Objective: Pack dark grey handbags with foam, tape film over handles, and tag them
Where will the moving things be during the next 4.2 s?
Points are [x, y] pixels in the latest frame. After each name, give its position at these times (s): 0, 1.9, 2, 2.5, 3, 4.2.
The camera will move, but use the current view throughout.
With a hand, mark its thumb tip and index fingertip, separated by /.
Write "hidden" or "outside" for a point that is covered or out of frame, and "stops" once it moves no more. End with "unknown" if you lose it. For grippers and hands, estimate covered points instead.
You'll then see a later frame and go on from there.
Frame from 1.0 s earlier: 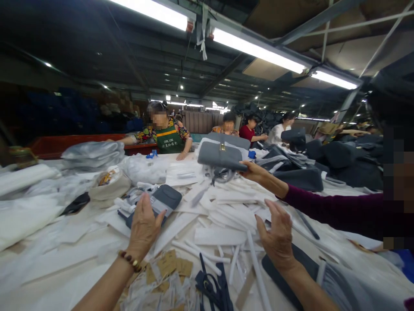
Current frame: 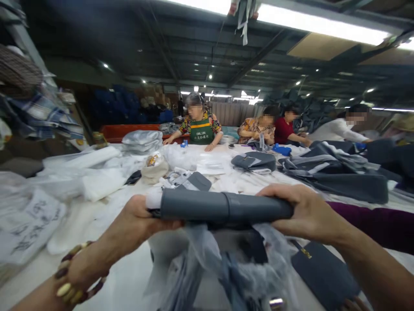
dark grey handbag with foam-wrapped handles: [221, 212] outside outside hidden hidden hidden
right hand: [269, 221]/[257, 207] outside outside outside unknown

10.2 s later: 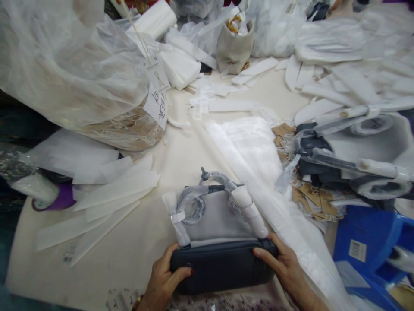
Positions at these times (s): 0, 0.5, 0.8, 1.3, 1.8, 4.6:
dark grey handbag with foam-wrapped handles: [220, 240] [218, 241] [218, 241] [190, 265] [193, 256] [198, 220]
left hand: [189, 265]/[184, 249] [189, 244]/[180, 237] [191, 243]/[183, 235] [164, 256]/[162, 240] [167, 210]/[162, 203] [212, 198]/[216, 200]
right hand: [256, 247]/[259, 246] [248, 233]/[252, 231] [248, 231]/[251, 227] [225, 261]/[234, 252] [221, 262]/[231, 254] [366, 303]/[367, 284]

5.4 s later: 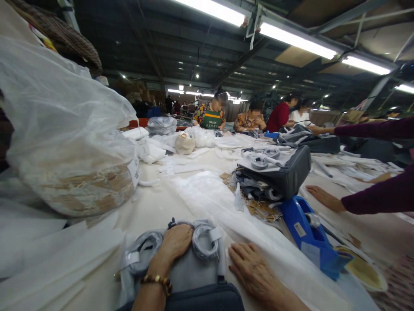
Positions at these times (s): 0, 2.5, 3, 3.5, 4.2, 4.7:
dark grey handbag with foam-wrapped handles: [181, 278] [186, 284] [189, 281] [188, 258] [188, 260] hidden
left hand: [196, 237]/[192, 238] [203, 236]/[199, 232] [200, 234]/[195, 230] [188, 230]/[193, 228] [185, 232]/[192, 226] unknown

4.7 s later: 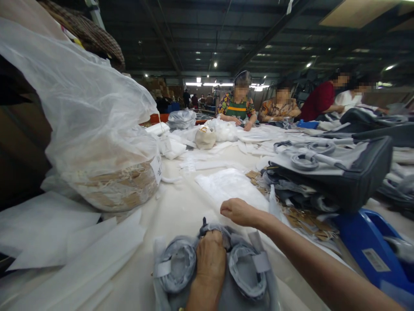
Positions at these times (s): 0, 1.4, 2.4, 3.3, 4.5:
translucent film strip: [221, 219] [206, 248] outside outside outside
right hand: [221, 217]/[221, 220] [208, 244]/[212, 247] outside outside unknown

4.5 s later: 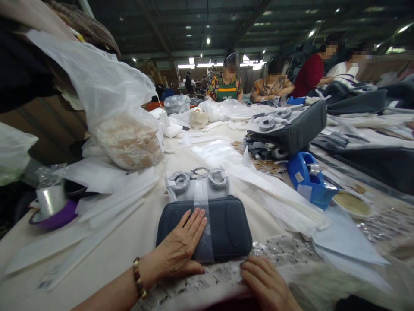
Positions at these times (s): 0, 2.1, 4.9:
dark grey handbag with foam-wrapped handles: [203, 218] [210, 213] [202, 211]
translucent film strip: [202, 220] [207, 212] [206, 207]
left hand: [199, 270]/[206, 221] [215, 251]/[213, 218] [201, 240]/[214, 230]

